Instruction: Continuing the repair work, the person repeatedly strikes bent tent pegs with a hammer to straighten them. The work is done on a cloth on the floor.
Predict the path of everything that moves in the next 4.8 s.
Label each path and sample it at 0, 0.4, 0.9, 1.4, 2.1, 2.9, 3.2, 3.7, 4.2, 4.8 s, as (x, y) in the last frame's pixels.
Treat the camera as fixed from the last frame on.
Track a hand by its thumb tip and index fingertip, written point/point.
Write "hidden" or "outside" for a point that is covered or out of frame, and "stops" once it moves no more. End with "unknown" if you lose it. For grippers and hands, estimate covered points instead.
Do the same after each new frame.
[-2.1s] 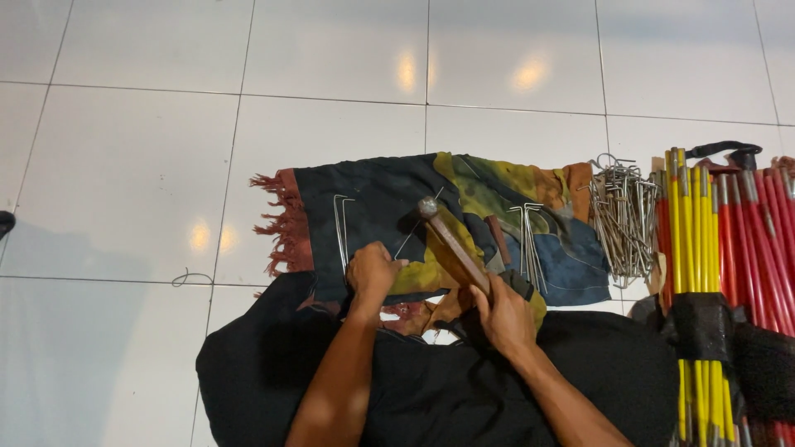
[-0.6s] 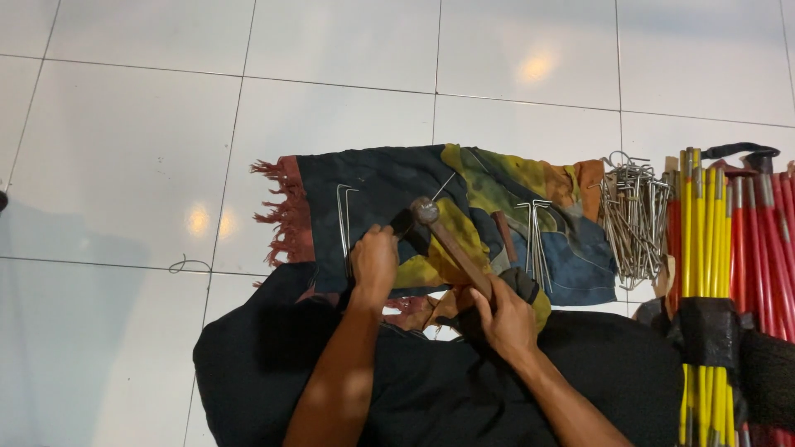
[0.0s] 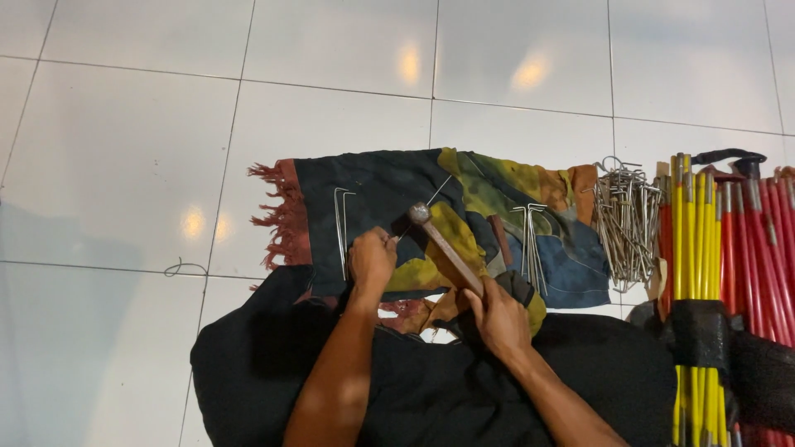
wooden-handled hammer: (445, 247) (457, 242) (495, 229) (468, 236) (427, 247) (469, 233) (559, 222) (590, 238) (588, 244) (588, 244)
metal tent peg: (430, 202) (421, 213) (416, 211) (413, 208) (418, 208) (409, 214) (417, 211) (408, 215) (414, 251) (350, 248)
grey and yellow rag: (503, 305) (503, 305) (503, 305) (503, 305) (503, 305) (503, 305) (503, 305) (503, 305) (508, 310) (409, 305)
left hand: (392, 242)/(388, 242) (392, 239)/(388, 241) (387, 234)/(378, 234) (384, 232)/(382, 239) (393, 245)/(376, 251) (396, 246)/(379, 236) (397, 248)/(384, 242) (384, 221)/(383, 224) (383, 250)/(385, 250) (398, 276)/(402, 286)
right hand: (466, 295)/(481, 282) (473, 290)/(486, 283) (500, 271)/(499, 286) (481, 278)/(488, 286) (450, 289)/(464, 279) (481, 274)/(479, 280) (542, 261)/(539, 273) (535, 283)/(556, 265) (534, 293)/(559, 271) (415, 295)/(426, 289)

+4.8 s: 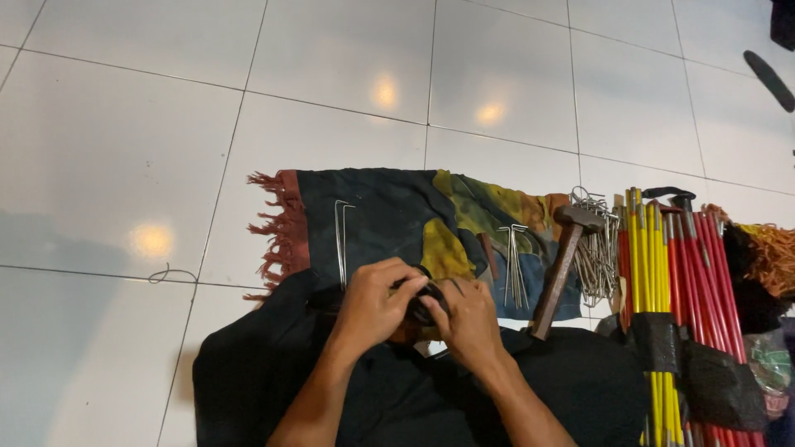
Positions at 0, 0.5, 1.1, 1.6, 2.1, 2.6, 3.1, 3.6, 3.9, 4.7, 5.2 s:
metal tent peg: (372, 249) (320, 245) (340, 246) (335, 242) (340, 236) stops
metal tent peg: hidden hidden hidden hidden (515, 255) (516, 258) (460, 309) hidden hidden hidden (429, 243)
grey and yellow rag: (425, 304) (479, 337) (451, 330) (461, 328) (461, 328) (461, 328) (461, 328) (462, 327) (459, 311) (416, 293) (435, 326)
left hand: (421, 274)/(423, 285) (277, 206)/(280, 220) (338, 214)/(331, 221) (342, 233)/(326, 239) (397, 261)/(384, 263) (423, 275)/(414, 272) (441, 256)/(436, 259) (405, 254)/(398, 264) (405, 253)/(398, 265) (398, 233)/(394, 248) (443, 260)/(443, 272)
right hand: (426, 297)/(434, 293) (485, 321)/(486, 333) (463, 314)/(459, 320) (522, 280)/(524, 281) (511, 272)/(516, 274) (506, 285)/(509, 288) (481, 307)/(480, 308) (466, 321)/(488, 310) (487, 307)/(489, 305) (424, 281)/(430, 286) (447, 301)/(441, 281)

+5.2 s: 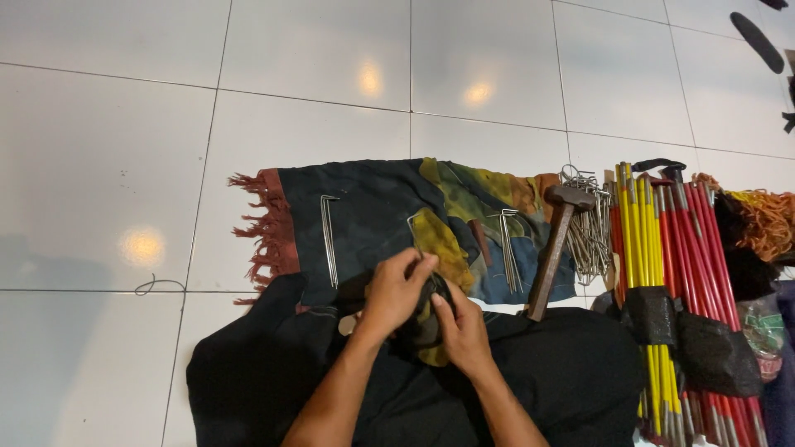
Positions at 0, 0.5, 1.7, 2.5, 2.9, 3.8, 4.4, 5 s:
metal tent peg: (415, 240) (381, 218) (485, 281) (453, 261) (456, 265) (460, 273) (433, 275) (375, 210)
grey and yellow rag: (429, 320) (440, 335) (510, 271) (487, 307) (490, 296) (458, 285) (432, 342) (442, 306)
left hand: (430, 256)/(431, 268) (394, 231)/(404, 248) (471, 291)/(474, 303) (443, 282)/(452, 293) (465, 299)/(459, 311) (455, 305)/(440, 322) (426, 250)/(437, 237) (344, 204)/(348, 207)
right hand: (437, 296)/(431, 276) (473, 304)/(465, 315) (554, 251)/(518, 244) (539, 277)/(508, 276) (521, 262)/(497, 258) (475, 270)/(472, 297) (445, 311)/(448, 345) (466, 288)/(472, 274)

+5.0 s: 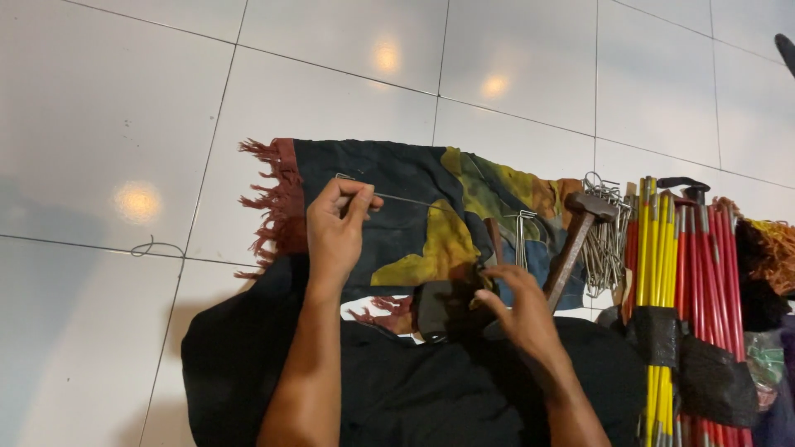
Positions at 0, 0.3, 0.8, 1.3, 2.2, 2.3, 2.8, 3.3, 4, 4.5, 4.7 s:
wooden-handled hammer: (570, 250) (570, 249) (584, 248) (586, 238) (438, 247) (442, 237) (454, 242) (444, 253) (440, 250) (462, 235) (492, 249)
metal tent peg: (400, 199) (404, 193) (412, 208) (409, 210) (410, 212) (410, 213) (415, 212) stops
grey and yellow rag: (452, 304) (474, 290) stops
left hand: (369, 188)/(372, 192) (393, 206)/(393, 204) (384, 229)/(382, 220) (379, 234)/(367, 247) (383, 233)/(374, 247) (383, 234)/(375, 247) (385, 235)/(375, 246) (386, 234)/(373, 244) (385, 234)/(375, 244) (384, 234)/(376, 244) (394, 238)/(379, 241)
right hand: (481, 290)/(488, 276) (556, 274)/(572, 277) (551, 264)/(563, 270) (546, 266)/(543, 260) (435, 283)/(450, 281) (437, 275)/(450, 273) (444, 280)/(456, 278) (438, 288)/(452, 285) (434, 289)/(447, 284) (446, 267)/(455, 267) (470, 268)/(470, 287)

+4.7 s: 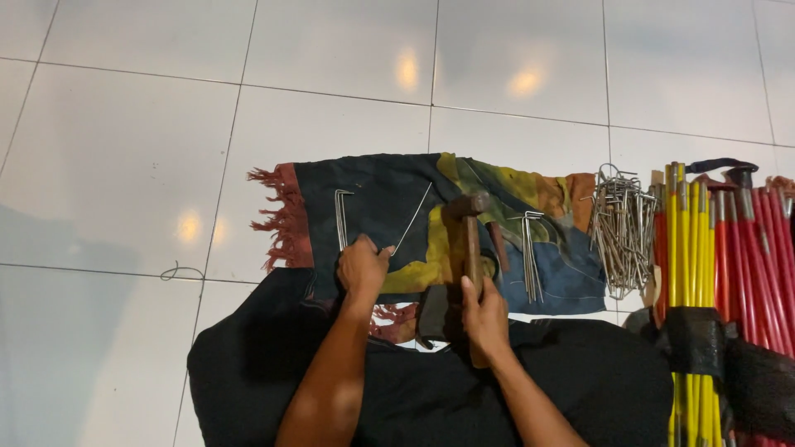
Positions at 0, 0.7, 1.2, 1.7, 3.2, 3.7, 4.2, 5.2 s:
wooden-handled hammer: (472, 255) (474, 252) (443, 256) (422, 270) (446, 231) (434, 260) (443, 250) (484, 228)
left hand: (389, 249)/(376, 252) (402, 262)/(391, 258) (401, 262)/(387, 262) (394, 264)/(389, 257) (396, 259)/(390, 264) (392, 254)/(387, 261) (392, 250)/(387, 259) (385, 238)/(377, 243)
right hand: (464, 274)/(468, 293) (469, 272)/(469, 287) (449, 284)/(453, 285) (435, 307)/(440, 299) (447, 257)/(459, 257) (442, 292)/(453, 290) (446, 279)/(457, 276) (479, 244)/(467, 259)

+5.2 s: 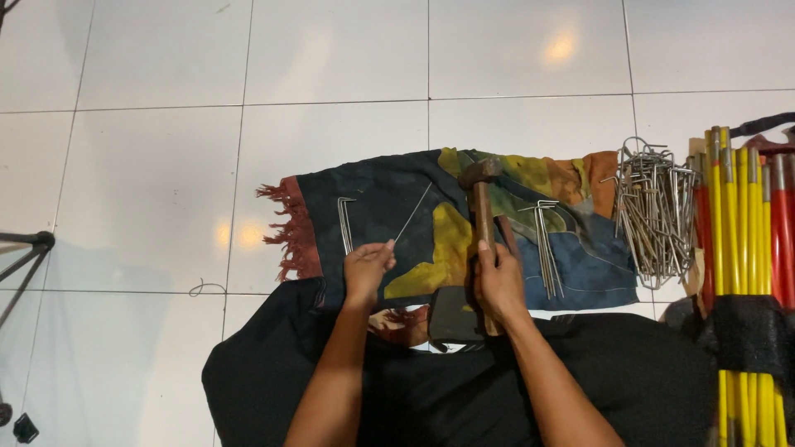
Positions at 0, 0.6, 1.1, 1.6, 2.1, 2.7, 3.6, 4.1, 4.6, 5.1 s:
wooden-handled hammer: (484, 227) (484, 226) (488, 225) (489, 224) (522, 227) (595, 216) (596, 232) stops
metal tent peg: (411, 216) (355, 230) (322, 247) (332, 242) (341, 242) (333, 235) stops
metal tent peg: hidden hidden hidden hidden hidden hidden (569, 228) (430, 266) (413, 274) hidden
grey and yellow rag: (461, 313) (461, 313) (461, 313) (461, 313) (461, 313) (461, 313) (461, 313) (442, 307) (457, 312) (401, 308)
left hand: (391, 242)/(385, 247) (324, 233)/(316, 225) (317, 201)/(316, 196) (327, 236)/(324, 241) (339, 232)/(332, 239) (386, 237)/(381, 232) (391, 233)/(388, 225) (403, 247)/(410, 252) (399, 269)/(401, 266) (398, 270)/(398, 276)
right hand: (480, 244)/(472, 260) (484, 242)/(474, 259) (490, 240)/(475, 252) (492, 238)/(475, 250) (515, 253)/(513, 260) (582, 252)/(605, 241) (560, 253)/(557, 254) (455, 282)/(460, 274) (495, 287)/(501, 277) (416, 272)/(410, 267)

